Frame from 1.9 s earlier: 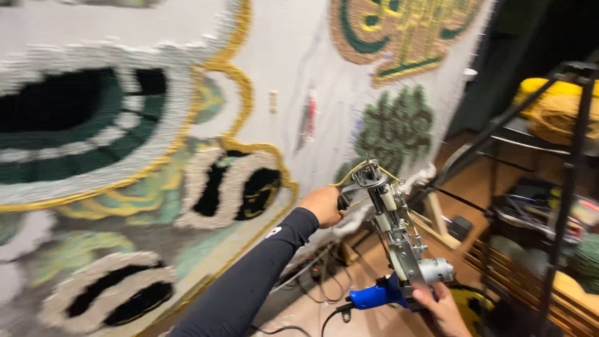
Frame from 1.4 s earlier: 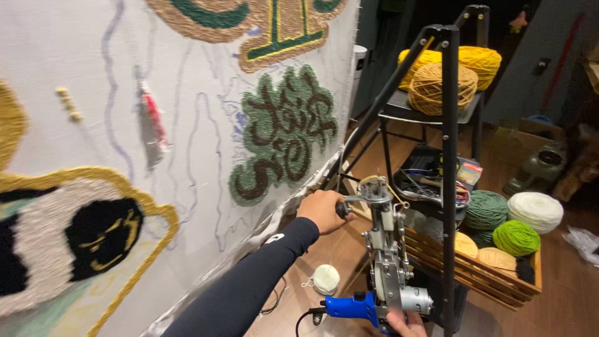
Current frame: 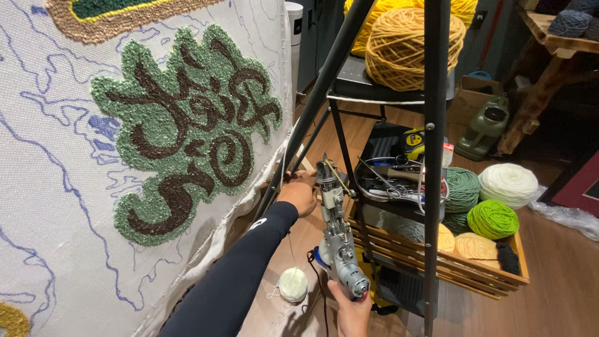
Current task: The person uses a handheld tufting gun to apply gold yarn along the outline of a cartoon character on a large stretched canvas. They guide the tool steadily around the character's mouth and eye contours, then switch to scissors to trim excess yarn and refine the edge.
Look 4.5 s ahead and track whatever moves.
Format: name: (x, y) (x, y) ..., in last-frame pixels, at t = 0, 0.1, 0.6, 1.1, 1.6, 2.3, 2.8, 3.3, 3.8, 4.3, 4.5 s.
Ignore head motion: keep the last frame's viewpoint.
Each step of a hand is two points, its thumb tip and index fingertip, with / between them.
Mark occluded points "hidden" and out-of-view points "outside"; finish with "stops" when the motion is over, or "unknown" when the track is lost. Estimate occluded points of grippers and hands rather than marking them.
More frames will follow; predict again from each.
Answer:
silver and blue tufting gun: (339, 239) (340, 240) (332, 250) (325, 233) (325, 231) outside outside hidden hidden hidden hidden
small silver scissors: (382, 182) (382, 182) (382, 182) (376, 179) (367, 189) (265, 282) outside outside hidden hidden hidden
left hand: (311, 192)/(314, 179) (309, 196)/(315, 181) (333, 193)/(333, 189) (392, 198)/(387, 188) (384, 213)/(382, 208) outside unknown
right hand: (332, 283)/(348, 271) (333, 284)/(348, 272) (324, 289)/(335, 281) (312, 270)/(323, 257) (327, 268)/(334, 251) (234, 300)/(230, 275) outside unknown

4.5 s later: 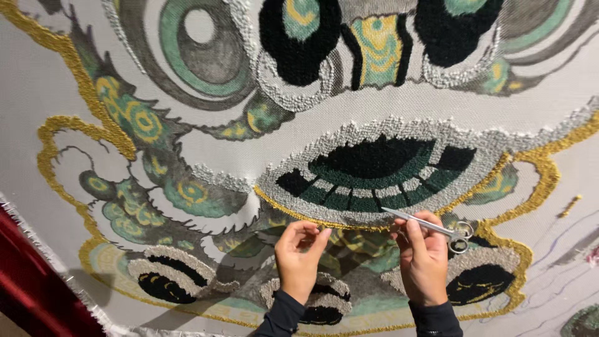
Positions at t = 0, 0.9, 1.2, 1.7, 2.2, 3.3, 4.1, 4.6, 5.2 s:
small silver scissors: (431, 226) (313, 221) (293, 202) (275, 194) (267, 191) stops
left hand: (326, 233)/(316, 230) (254, 229)/(236, 200) (262, 208)/(244, 174) (264, 211)/(248, 174) (263, 210)/(255, 174) stops
right hand: (413, 224)/(414, 214) (298, 218)/(306, 211) (281, 201)/(285, 191) (269, 190)/(270, 179) (266, 183)/(263, 174) stops

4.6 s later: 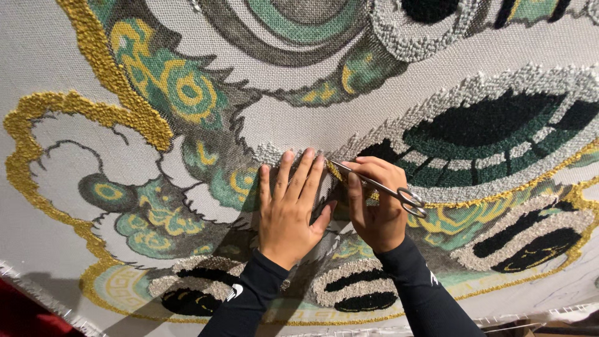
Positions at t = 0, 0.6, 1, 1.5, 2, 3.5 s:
small silver scissors: (380, 186) (376, 188) (375, 187) (378, 192) (371, 191) (367, 191)

